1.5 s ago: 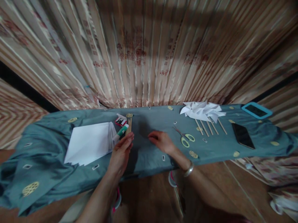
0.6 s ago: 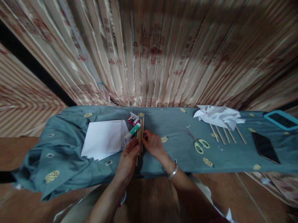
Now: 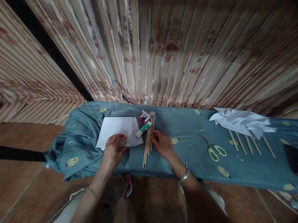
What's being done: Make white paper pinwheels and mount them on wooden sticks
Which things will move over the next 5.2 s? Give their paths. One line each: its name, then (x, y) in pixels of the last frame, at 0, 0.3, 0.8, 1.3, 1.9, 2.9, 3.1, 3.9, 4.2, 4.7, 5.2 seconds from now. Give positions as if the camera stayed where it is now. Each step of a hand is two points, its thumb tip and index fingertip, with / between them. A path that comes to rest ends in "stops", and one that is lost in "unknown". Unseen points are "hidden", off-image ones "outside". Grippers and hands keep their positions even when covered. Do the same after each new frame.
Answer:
square white paper sheet: (116, 131) (116, 131) (119, 132) (120, 133) (160, 133) (179, 143) (177, 142) (174, 142) (173, 141) (173, 142) (176, 142)
left hand: (125, 145)/(127, 138) (123, 144)/(125, 143) (122, 140)/(122, 142) (118, 140)/(118, 141) (160, 148)/(165, 146) (169, 153)/(169, 142) (168, 154)/(174, 144) (174, 167)/(175, 153) stops
right hand: (153, 137)/(151, 134) (153, 138)/(151, 134) (153, 138)/(152, 135) (153, 138)/(151, 134) (174, 137)/(180, 123) (187, 147)/(184, 140) (185, 144)/(181, 136) (182, 143)/(177, 137) (182, 143)/(176, 137) (180, 143)/(175, 137) (190, 146)/(191, 135)

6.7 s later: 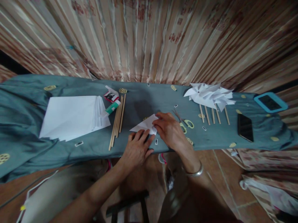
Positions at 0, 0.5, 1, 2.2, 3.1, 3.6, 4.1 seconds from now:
square white paper sheet: (148, 125) (138, 130) (137, 130) (139, 128) (140, 127) (140, 127) (146, 122)
left hand: (152, 149)/(153, 136) (152, 154)/(151, 140) (151, 155)/(151, 141) (149, 155)/(149, 142) (134, 144)/(134, 132) stops
right hand: (155, 124)/(151, 126) (139, 126)/(136, 128) (137, 129)/(134, 130) (136, 129)/(132, 125) (135, 130)/(132, 123) (135, 130)/(132, 122) (134, 147)/(135, 130)

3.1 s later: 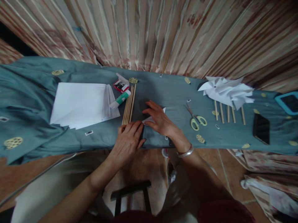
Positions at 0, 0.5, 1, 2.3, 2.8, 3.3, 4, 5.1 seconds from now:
square white paper sheet: (150, 120) (150, 120) (157, 115) (156, 119) (155, 119) (152, 119) (154, 117) (151, 118)
left hand: (144, 137)/(144, 125) (144, 136)/(145, 125) (144, 136)/(144, 125) (144, 135)/(144, 125) (144, 135)/(145, 126) (143, 135)/(146, 126) (142, 134)/(146, 126) (144, 131)/(142, 114)
right hand: (145, 122)/(141, 115) (145, 122)/(142, 113) (144, 140)/(145, 122) (159, 122)/(159, 111) (160, 122)/(161, 109) (158, 117)/(162, 107) (163, 108)/(166, 101) (152, 118)/(163, 102)

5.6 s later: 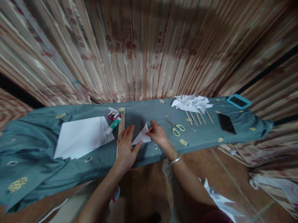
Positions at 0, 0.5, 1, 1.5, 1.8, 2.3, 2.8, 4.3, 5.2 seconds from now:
square white paper sheet: (143, 136) (146, 125) (142, 133) (145, 143) (146, 144) (144, 140) (138, 128) (139, 120) (121, 109)
green-handled scissors: (175, 127) (175, 127) (175, 127) (175, 127) (175, 127) (175, 127) (175, 127) (175, 127) (143, 144)
left hand: (140, 140)/(135, 126) (133, 129)/(134, 127) (145, 134)/(142, 132) (148, 142)/(145, 141) (149, 143)/(147, 142) (145, 138)/(143, 138) (146, 134)/(141, 133) (136, 124)/(133, 120) (114, 115)/(118, 110)
right hand: (145, 134)/(147, 122) (155, 124)/(154, 121) (154, 125)/(149, 123) (152, 133)/(149, 132) (153, 133)/(149, 133) (154, 139)/(149, 137) (144, 134)/(140, 133) (178, 131)/(176, 127) (142, 151)/(136, 143)

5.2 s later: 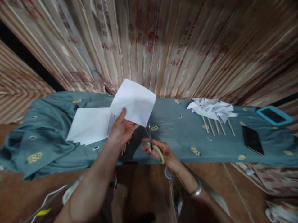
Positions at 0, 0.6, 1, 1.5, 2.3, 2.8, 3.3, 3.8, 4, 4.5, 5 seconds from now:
square white paper sheet: (134, 102) (137, 105) (137, 106) (136, 106) (136, 106) (138, 107) (141, 108) (143, 110) (144, 111) (146, 111) (148, 112)
green-handled scissors: (152, 144) (151, 141) (151, 142) (151, 140) (150, 140) (151, 140) (153, 138) (154, 138) stops
left hand: (126, 108)/(130, 103) (130, 111)/(134, 108) (130, 111)/(135, 109) (130, 111)/(135, 108) (130, 111)/(135, 108) (131, 112)/(135, 109) (135, 114)/(139, 112) (138, 115)/(142, 115) (139, 115)/(143, 115) (141, 116)/(144, 116) (141, 117)/(144, 117)
right hand: (150, 152)/(143, 141) (148, 147)/(142, 139) (147, 147)/(142, 139) (146, 149)/(142, 139) (144, 150)/(142, 141) (144, 148)/(142, 141) (146, 147)/(144, 140) (146, 147)/(146, 141) (146, 146)/(147, 142) (146, 145)/(148, 143) (147, 145)/(149, 143)

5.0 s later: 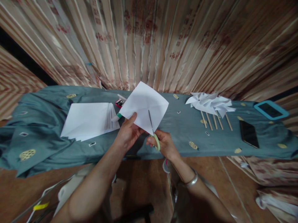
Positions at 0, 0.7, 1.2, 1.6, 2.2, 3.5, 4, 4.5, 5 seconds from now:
square white paper sheet: (145, 107) (145, 108) (137, 101) (146, 120) (152, 136) (121, 103) (124, 104) stops
green-handled scissors: (153, 132) (153, 132) (152, 135) (180, 123) (176, 127) (139, 142) stops
left hand: (138, 112)/(141, 112) (139, 112)/(142, 113) (127, 109)/(131, 104) (134, 119)/(136, 117) (145, 127)/(143, 129) (113, 106)/(115, 101) (116, 106)/(119, 102) stops
right hand: (144, 140)/(147, 139) (145, 139)/(146, 139) (148, 145)/(148, 142) (175, 126)/(170, 124) (166, 133)/(167, 131) (133, 150)/(130, 145) (131, 149)/(130, 145) stops

